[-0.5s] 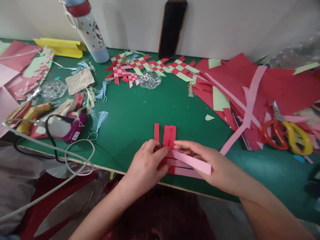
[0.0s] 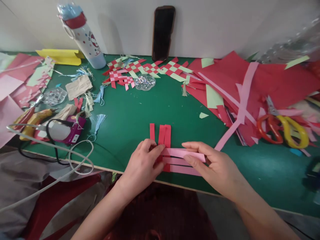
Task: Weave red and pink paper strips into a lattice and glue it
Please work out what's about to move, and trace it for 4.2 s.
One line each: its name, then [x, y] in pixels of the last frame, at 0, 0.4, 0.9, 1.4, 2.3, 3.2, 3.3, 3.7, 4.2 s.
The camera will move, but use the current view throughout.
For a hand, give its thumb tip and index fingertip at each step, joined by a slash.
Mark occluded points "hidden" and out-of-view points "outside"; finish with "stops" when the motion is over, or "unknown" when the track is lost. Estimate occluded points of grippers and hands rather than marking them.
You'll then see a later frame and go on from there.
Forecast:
left hand: [161, 159]/[165, 148] [161, 159]/[165, 145] [163, 158]/[166, 145] [158, 155]/[163, 155] [155, 156]/[161, 155] [157, 155]/[164, 148] [158, 155]/[165, 144] [159, 153]/[164, 153] [163, 156]/[166, 151]
right hand: [186, 154]/[181, 146] [186, 151]/[181, 147] [180, 158]/[175, 158] [186, 145]/[181, 143] [187, 152]/[184, 158] [180, 155]/[177, 148] [174, 156]/[169, 146] [175, 130]/[171, 125] [171, 132]/[167, 128]

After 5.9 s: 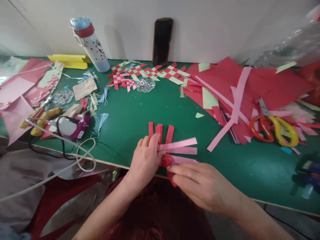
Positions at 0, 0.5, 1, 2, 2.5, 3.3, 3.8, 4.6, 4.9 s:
red and pink woven paper strips: [167, 151] [166, 151] [164, 150] [163, 149] [162, 153] [162, 155] [164, 153] [147, 136] [157, 143]
left hand: [160, 149]/[160, 139] [158, 156]/[162, 146] [162, 164]/[161, 147] [156, 164]/[156, 147] [151, 168]/[158, 152] [155, 175]/[166, 164] [156, 159]/[162, 158] [150, 141]/[149, 140] [146, 146]/[152, 144]
right hand: [180, 180]/[170, 182] [171, 139]/[169, 140] [170, 134]/[169, 123] [171, 168]/[169, 149] [170, 170]/[166, 154] [176, 178]/[166, 169] [178, 156]/[163, 148] [154, 143]/[153, 142] [157, 141]/[154, 140]

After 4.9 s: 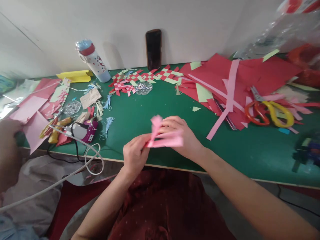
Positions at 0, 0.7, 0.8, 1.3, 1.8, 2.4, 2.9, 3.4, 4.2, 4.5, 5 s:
red and pink woven paper strips: [159, 137] [160, 152] stops
left hand: [149, 140]/[154, 137] [152, 149]/[154, 144] [155, 152]/[156, 143] [155, 155]/[155, 142] [152, 150]/[156, 154] [151, 150]/[156, 153] [149, 151]/[156, 151] [155, 154]/[155, 147] [156, 155]/[156, 155] [157, 155]/[155, 152] [156, 150]/[159, 150]
right hand: [158, 134]/[156, 135] [171, 144]/[168, 139] [166, 141]/[165, 134] [164, 139]/[163, 141] [161, 132]/[159, 127] [169, 138]/[169, 132] [169, 146]/[169, 148] [168, 145]/[167, 141] [168, 147]/[166, 138] [159, 145]/[159, 135] [163, 130]/[164, 126]

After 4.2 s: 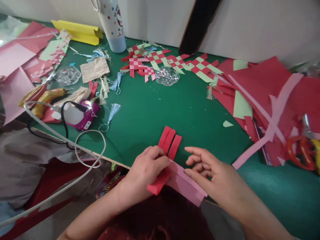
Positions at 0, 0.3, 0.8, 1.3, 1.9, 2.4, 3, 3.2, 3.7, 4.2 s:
left hand: [166, 169]/[166, 170] [167, 170]/[166, 166] [169, 165]/[172, 165] [168, 165]/[172, 166] [167, 165]/[170, 168] [166, 168]/[172, 168] [168, 163]/[171, 167] [167, 163]/[172, 166] [166, 163]/[170, 166] [165, 163]/[168, 169]
right hand: [187, 168]/[184, 152] [180, 165]/[178, 149] [184, 143]/[184, 136] [184, 153]/[185, 153] [194, 177]/[190, 180] [187, 165]/[185, 162] [180, 143]/[180, 141] [185, 151]/[186, 155] [188, 190]/[187, 189] [187, 198]/[180, 197]

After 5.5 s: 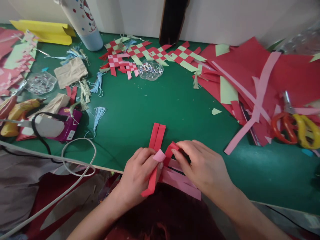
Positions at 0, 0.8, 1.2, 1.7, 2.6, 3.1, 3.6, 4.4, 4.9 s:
red and pink woven paper strips: [166, 165] [164, 162] [161, 162] [163, 159] [161, 164] [171, 167] [184, 157] [176, 155] [175, 164]
left hand: [157, 162]/[163, 161] [157, 167]/[161, 146] [162, 183]/[160, 155] [157, 176]/[165, 160] [150, 184]/[155, 161] [164, 178]/[173, 165] [186, 161]/[179, 153] [177, 175]/[168, 157] [176, 176]/[167, 170]
right hand: [175, 148]/[176, 151] [189, 173]/[179, 165] [164, 185]/[162, 161] [167, 183]/[165, 160] [167, 191]/[167, 163] [186, 177]/[172, 167] [196, 173]/[183, 157] [186, 167]/[181, 160] [180, 154]/[173, 128]

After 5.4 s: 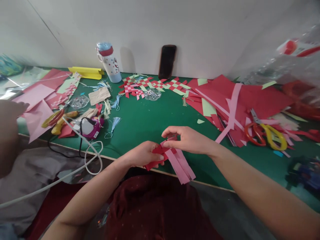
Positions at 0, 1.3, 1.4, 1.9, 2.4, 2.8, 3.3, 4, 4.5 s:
red and pink woven paper strips: [170, 155] [166, 128] [164, 139] [163, 141] [166, 142] [167, 144] [166, 144] stops
left hand: [166, 158]/[163, 161] [144, 134]/[142, 118] [143, 141]/[146, 129] [157, 167]/[160, 153] [163, 170]/[165, 151] [162, 168]/[165, 155] [163, 169]/[166, 155] [181, 182]/[176, 152] [167, 166]/[164, 146]
right hand: [164, 143]/[162, 140] [180, 131]/[178, 131] [177, 143]/[173, 137] [170, 166]/[168, 151] [188, 160]/[184, 150] [187, 159]/[185, 158] [163, 132]/[156, 126] [159, 132]/[154, 125] [160, 126]/[155, 122]

